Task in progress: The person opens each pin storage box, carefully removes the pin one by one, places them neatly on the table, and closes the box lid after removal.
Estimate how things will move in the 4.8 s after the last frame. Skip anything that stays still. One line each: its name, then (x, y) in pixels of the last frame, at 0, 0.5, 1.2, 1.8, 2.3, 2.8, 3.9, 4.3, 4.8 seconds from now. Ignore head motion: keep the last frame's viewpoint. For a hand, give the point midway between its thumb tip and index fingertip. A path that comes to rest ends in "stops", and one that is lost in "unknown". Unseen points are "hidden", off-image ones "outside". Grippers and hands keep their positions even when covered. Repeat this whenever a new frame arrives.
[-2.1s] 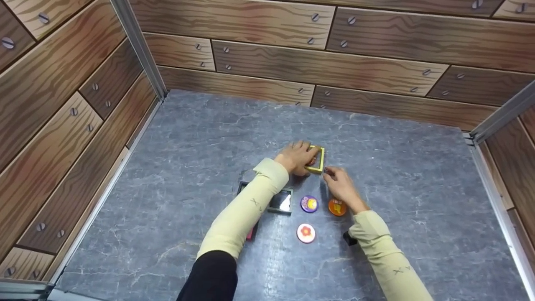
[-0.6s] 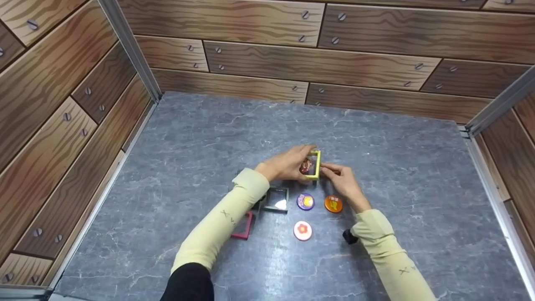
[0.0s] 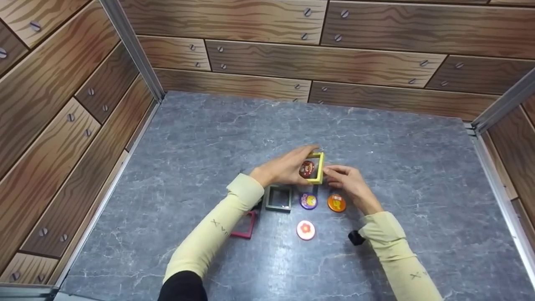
yellow pin storage box: (312, 167) (315, 179) (321, 188) (318, 192) (318, 196) (309, 199) (284, 219) (278, 226) (273, 227)
red round cartoon pin: (308, 169) (310, 182) (318, 189) (316, 194) (313, 196) (304, 199) (281, 219) (276, 226) (274, 227)
left hand: (322, 169) (326, 182) (332, 192) (328, 197) (322, 200) (315, 204) (287, 214) (272, 220) (265, 222)
right hand: (329, 173) (335, 179) (333, 183) (332, 187) (332, 192) (331, 196) (307, 225) (302, 231) (299, 234)

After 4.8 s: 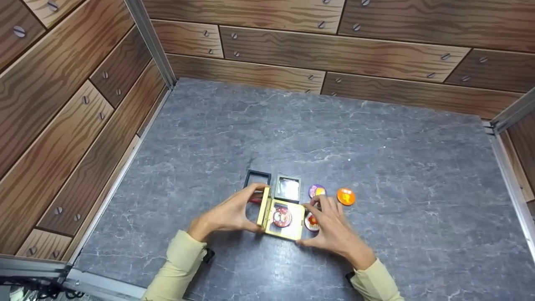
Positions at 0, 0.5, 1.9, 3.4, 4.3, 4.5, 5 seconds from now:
red round cartoon pin: (282, 217) (280, 218) (276, 218) (308, 222) (339, 226) stops
right hand: (307, 225) (305, 225) (281, 222) (309, 222) (337, 224) (340, 222) (342, 223)

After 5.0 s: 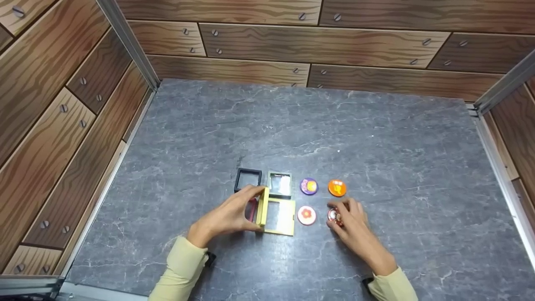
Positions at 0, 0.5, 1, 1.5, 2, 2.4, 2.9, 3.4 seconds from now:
left hand: (273, 210) (275, 211) (283, 212) (285, 213) (291, 219) (291, 222) stops
right hand: (335, 215) (334, 212) (313, 212) (292, 218) (299, 224) stops

